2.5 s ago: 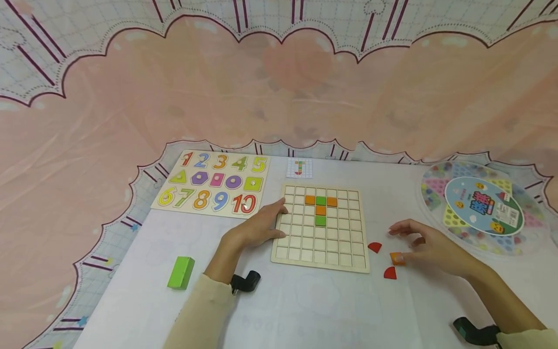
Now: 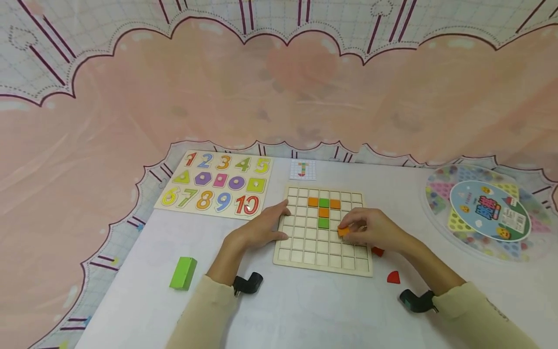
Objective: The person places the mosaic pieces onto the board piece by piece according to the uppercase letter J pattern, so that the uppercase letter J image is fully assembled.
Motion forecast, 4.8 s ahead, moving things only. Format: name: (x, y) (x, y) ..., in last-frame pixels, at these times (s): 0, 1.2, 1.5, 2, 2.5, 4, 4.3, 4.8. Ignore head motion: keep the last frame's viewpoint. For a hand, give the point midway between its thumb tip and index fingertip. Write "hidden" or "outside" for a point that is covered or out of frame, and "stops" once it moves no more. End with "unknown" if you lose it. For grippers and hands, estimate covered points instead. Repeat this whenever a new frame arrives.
orange square tile: (344, 232) (323, 234) stops
right hand: (335, 235) (316, 238) (316, 238) (316, 238) (318, 236) (370, 250) (369, 252) (371, 255)

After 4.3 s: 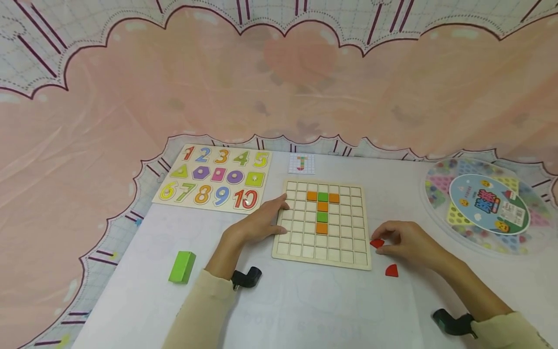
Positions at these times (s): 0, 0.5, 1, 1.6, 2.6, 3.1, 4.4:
red quarter-circle tile: (377, 243) (382, 246) (371, 233) (355, 235) (321, 242) stops
right hand: (368, 246) (370, 249) (362, 236) (347, 238) (313, 244) stops

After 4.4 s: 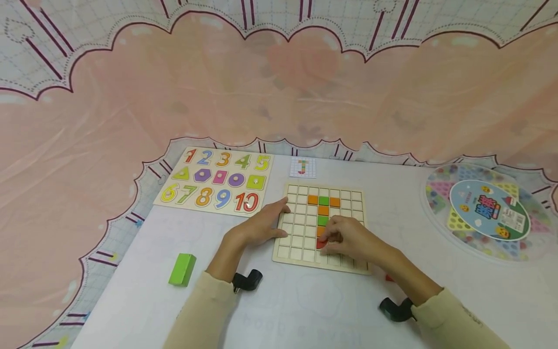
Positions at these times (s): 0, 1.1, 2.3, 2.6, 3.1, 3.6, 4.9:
red quarter-circle tile: (389, 278) (389, 278) (392, 273) (389, 262) (374, 242) (345, 235) (311, 240)
right hand: (315, 249) (361, 255) (380, 273) (379, 264) (364, 244) (337, 236) (302, 246)

